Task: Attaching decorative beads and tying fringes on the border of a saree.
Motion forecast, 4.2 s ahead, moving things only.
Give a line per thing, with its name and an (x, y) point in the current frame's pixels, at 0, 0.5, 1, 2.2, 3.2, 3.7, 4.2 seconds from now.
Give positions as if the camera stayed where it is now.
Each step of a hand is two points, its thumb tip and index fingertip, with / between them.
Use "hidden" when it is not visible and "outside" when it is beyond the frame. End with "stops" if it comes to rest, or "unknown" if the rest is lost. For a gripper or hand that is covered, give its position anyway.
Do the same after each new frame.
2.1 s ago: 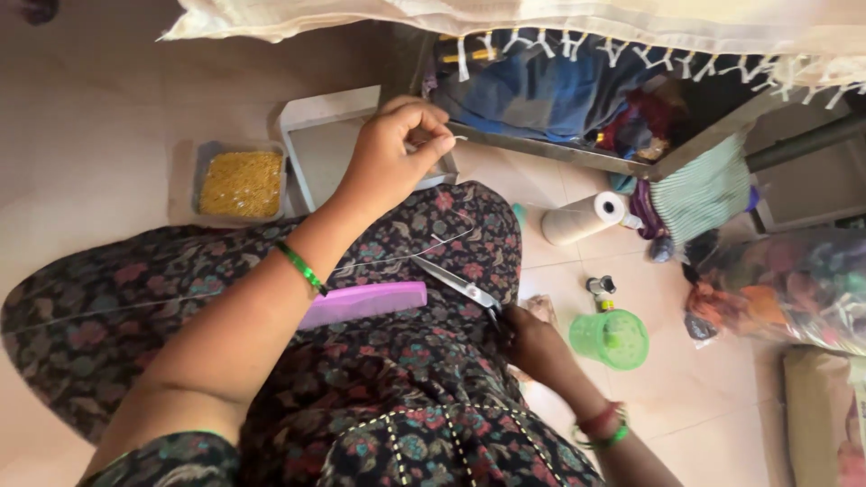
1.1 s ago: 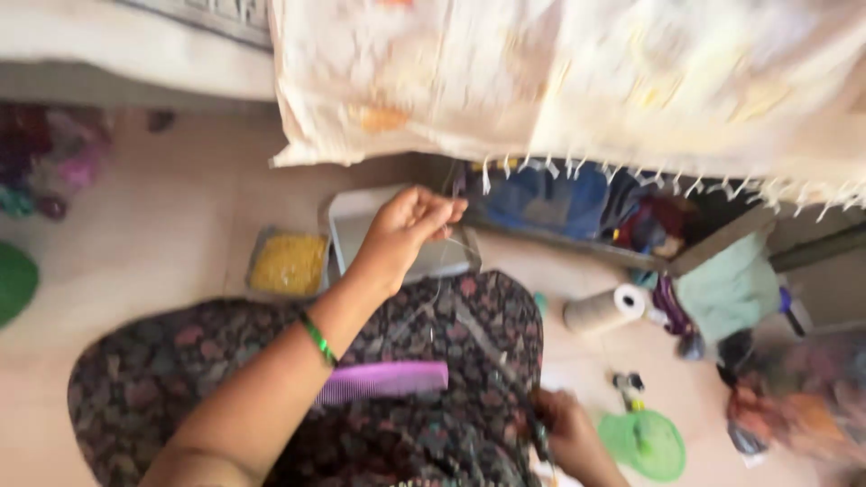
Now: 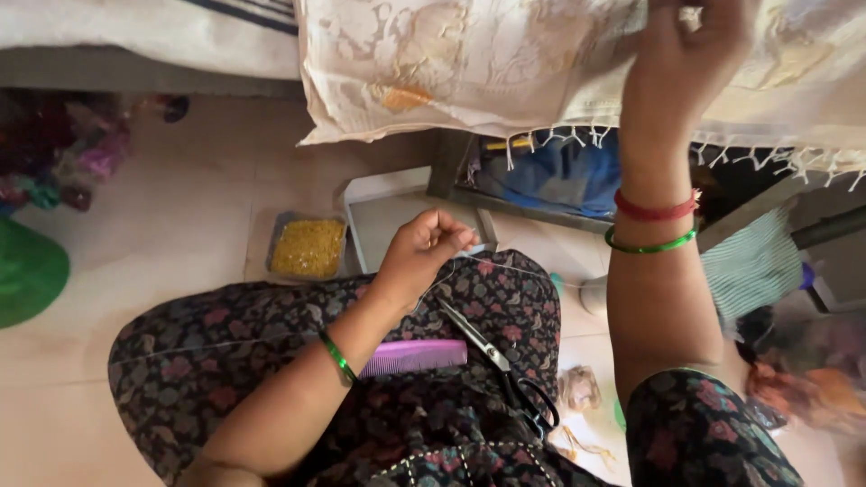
length of white thread: (480, 261) (465, 255) (485, 258) (496, 255) (491, 286) (495, 281) (499, 284)
left hand: (465, 234)/(464, 235) (457, 237)/(454, 237) (459, 240)/(456, 242) (459, 248)/(456, 248) (500, 251)/(506, 246) (504, 257)/(506, 251) (505, 261)/(507, 263)
right hand: outside (719, 218)/(749, 201) (756, 349)/(803, 325) (720, 272)/(806, 204) (517, 267)/(521, 262) (515, 270)/(522, 271) (516, 272)/(527, 268)

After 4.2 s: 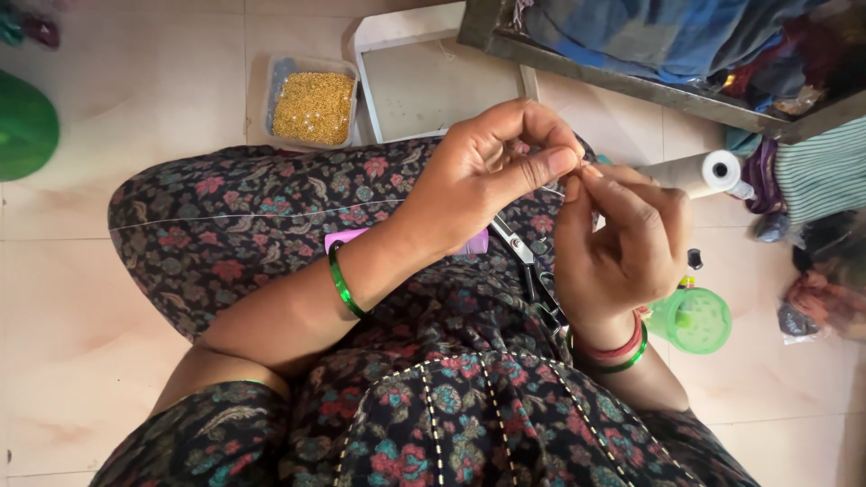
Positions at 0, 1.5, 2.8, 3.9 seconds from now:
length of white thread: (551, 191) (573, 167) (555, 146) (525, 164)
left hand: (565, 160)/(567, 163) (559, 172)/(567, 159) (486, 181)/(473, 173) (416, 159)/(409, 155)
right hand: (575, 175)/(593, 171) (570, 179)/(583, 182) (661, 137)/(664, 128) (803, 165)/(794, 174)

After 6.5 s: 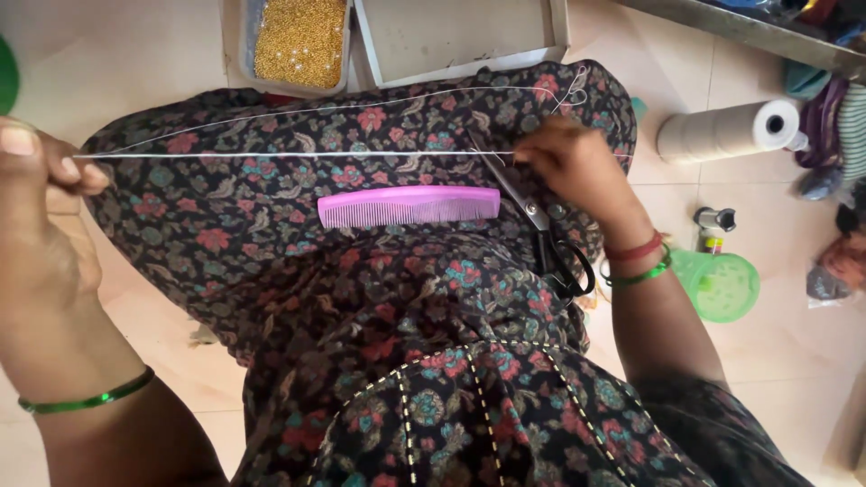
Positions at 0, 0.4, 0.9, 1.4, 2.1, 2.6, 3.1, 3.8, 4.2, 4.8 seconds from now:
length of white thread: (325, 154) (389, 142) (431, 125) (509, 130) (518, 163) (519, 163) (551, 146) (547, 154) (527, 161) (533, 162)
left hand: (33, 154)/(56, 179) (95, 140)/(85, 141) (330, 109)/(327, 105) (488, 113)/(489, 109) (513, 108)/(513, 143) (513, 162)/(508, 160) (511, 158)/(502, 159) (514, 156)/(508, 157) (516, 162)/(510, 164) (517, 160)/(511, 163)
right hand: (527, 156)/(521, 149) (613, 127)/(611, 125) (561, 139)/(568, 136) (518, 151)/(520, 146) (520, 179)/(522, 176) (530, 173)/(540, 151) (628, 140)/(621, 129) (597, 151)/(596, 134) (546, 169)/(547, 159) (551, 176)/(547, 163)

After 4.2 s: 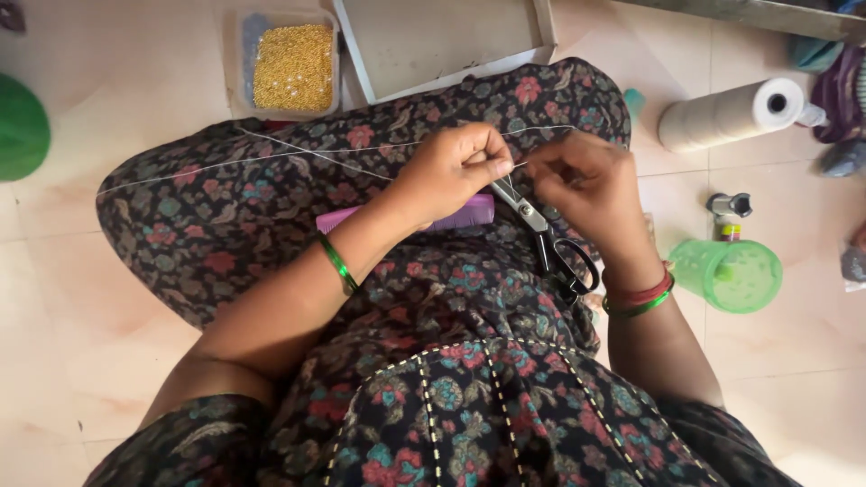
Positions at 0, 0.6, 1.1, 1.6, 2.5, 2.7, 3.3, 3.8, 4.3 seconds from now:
length of white thread: (518, 165) (524, 165) (539, 168) (537, 156) (636, 87) (667, 71) outside (392, 115) (374, 175)
left hand: (508, 167)/(502, 169) (508, 164)/(503, 168) (514, 165)/(510, 169) (498, 162)/(492, 164) (617, 54)/(602, 57) (627, 37)/(613, 38) outside (85, 151)/(69, 150) (96, 238)/(79, 230)
right hand: (537, 171)/(537, 161) (542, 178)/(537, 165) (516, 197)/(533, 175) (580, 164)/(585, 175) (630, 136)/(630, 114) (717, 112)/(710, 113) unknown

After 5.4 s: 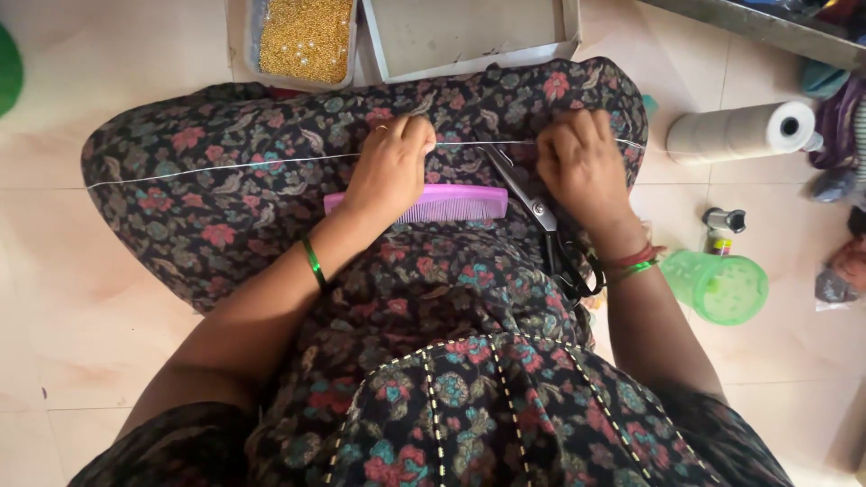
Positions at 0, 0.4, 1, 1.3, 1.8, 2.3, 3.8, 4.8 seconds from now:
length of white thread: (467, 143) (477, 140) (483, 143) (506, 146) (490, 138) (503, 139) (511, 150) (521, 162)
left hand: (424, 143)/(425, 142) (418, 148)/(423, 138) (424, 150)/(428, 144) (431, 150)/(429, 143) (452, 154)/(451, 133) (498, 149)/(498, 129) (502, 145)/(498, 146) (507, 158)/(505, 156)
right hand: (546, 151)/(548, 142) (603, 132)/(612, 122) (567, 152)/(562, 144) (658, 144)/(656, 139) (533, 144)/(536, 132) (517, 147)/(522, 142) (529, 157)/(534, 132) (545, 168)/(548, 160)

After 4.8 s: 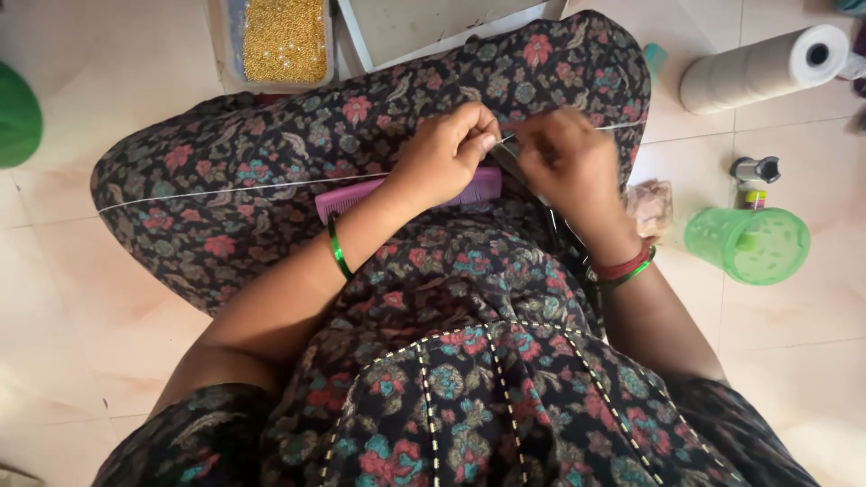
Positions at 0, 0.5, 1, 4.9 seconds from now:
black-handled scissors: (545, 207) (545, 207) (545, 207) (724, 239)
right hand: (532, 140)/(534, 132) (543, 129)/(550, 102) (561, 140)/(558, 130) (692, 278)/(676, 287)

